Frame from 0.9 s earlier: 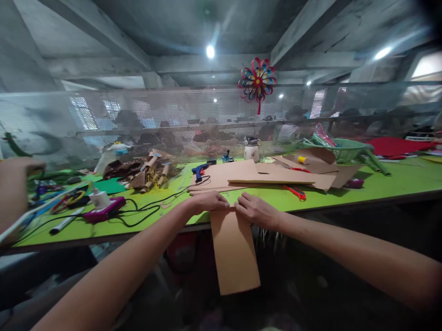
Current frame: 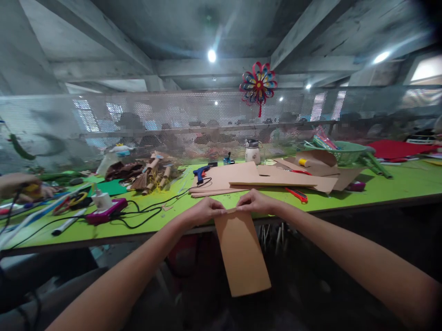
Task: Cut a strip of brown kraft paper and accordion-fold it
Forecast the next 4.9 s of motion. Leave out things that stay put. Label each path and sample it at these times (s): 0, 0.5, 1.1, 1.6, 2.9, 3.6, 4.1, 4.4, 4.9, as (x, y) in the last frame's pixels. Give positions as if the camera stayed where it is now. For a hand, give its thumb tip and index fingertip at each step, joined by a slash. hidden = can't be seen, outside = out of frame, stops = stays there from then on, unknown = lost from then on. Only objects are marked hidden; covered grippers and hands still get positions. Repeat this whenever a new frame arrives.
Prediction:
brown kraft paper strip: (242, 252) (242, 251) (235, 249) (242, 258) (236, 270) (247, 252) (245, 255) (238, 256) (238, 257)
right hand: (237, 210)/(238, 213) (235, 210)/(237, 213) (234, 210)/(236, 213) (241, 209)/(243, 211) (246, 228)/(240, 224) (232, 207)/(233, 208) (232, 209)/(235, 210) stops

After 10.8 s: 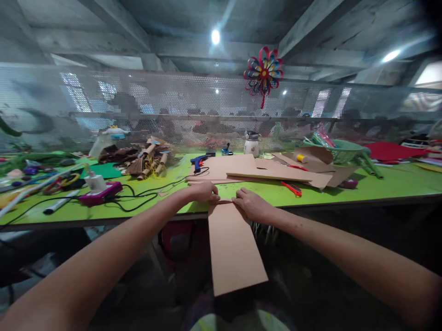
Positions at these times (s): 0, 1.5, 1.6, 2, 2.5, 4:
brown kraft paper strip: (233, 245) (190, 237) (214, 242) (232, 235) (232, 241) (227, 238)
right hand: (239, 205)/(236, 204) (241, 198)/(236, 201) (240, 194)/(237, 200) (227, 198)/(231, 201) stops

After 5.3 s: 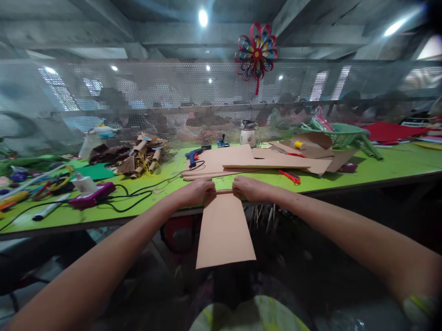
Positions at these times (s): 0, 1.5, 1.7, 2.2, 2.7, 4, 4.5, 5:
brown kraft paper strip: (224, 227) (225, 233) (228, 227) (241, 220) (241, 221) (210, 234) (221, 232) (221, 233)
left hand: (208, 194)/(214, 197) (231, 189)/(220, 194) (227, 185)/(220, 192) (227, 185)/(226, 189) (218, 197)/(219, 200) (212, 181)/(218, 184) (219, 192)/(218, 194) (215, 193)/(217, 195)
right hand: (241, 193)/(238, 196) (238, 192)/(232, 191) (234, 188)/(230, 184) (230, 180)/(234, 184) (230, 180)/(233, 186) (234, 190)/(233, 189) (221, 194)/(221, 193) (226, 196)/(224, 195)

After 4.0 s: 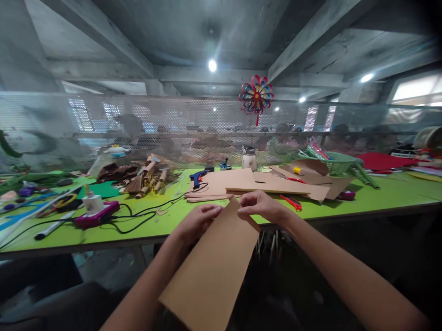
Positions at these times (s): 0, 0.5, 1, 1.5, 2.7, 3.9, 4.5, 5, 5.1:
brown kraft paper strip: (216, 260) (226, 260) (225, 260) (236, 258) (234, 259) (235, 260) (235, 260) (238, 254) (240, 263)
left hand: (220, 204)/(224, 207) (225, 215)/(223, 216) (221, 216)/(222, 218) (228, 217)/(226, 217) (227, 217)/(229, 217) (217, 223)/(222, 223) (224, 214)/(220, 221) (228, 220)/(223, 223) (229, 221)/(223, 223)
right hand: (241, 213)/(240, 212) (227, 218)/(226, 216) (231, 219)/(228, 218) (229, 217)/(231, 218) (237, 218)/(238, 219) (242, 221)/(239, 222) (244, 227)/(242, 226) (244, 228)/(236, 220) (247, 223)/(238, 216)

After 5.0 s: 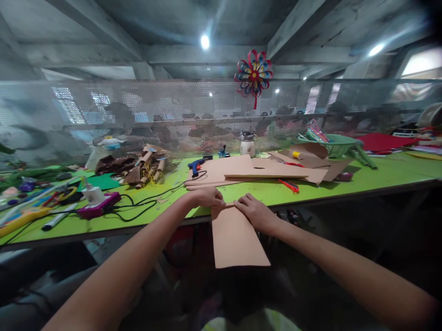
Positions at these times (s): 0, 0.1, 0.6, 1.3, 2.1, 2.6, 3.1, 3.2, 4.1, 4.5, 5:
brown kraft paper strip: (236, 235) (238, 243) (244, 218) (263, 247) (267, 264) (227, 264) (230, 235) (227, 232) (228, 232) stops
left hand: (225, 206)/(221, 208) (226, 206)/(221, 209) (228, 202)/(227, 205) (239, 223)/(238, 226) (232, 233)/(236, 236) unknown
right hand: (241, 212)/(233, 205) (244, 207)/(236, 201) (241, 191)/(243, 194) (240, 207)/(243, 207) (249, 224)/(230, 217) (247, 216)/(244, 217) (225, 200)/(228, 201) (229, 200)/(230, 201) (232, 201)/(232, 204) (228, 202)/(231, 204) (232, 201)/(234, 203)

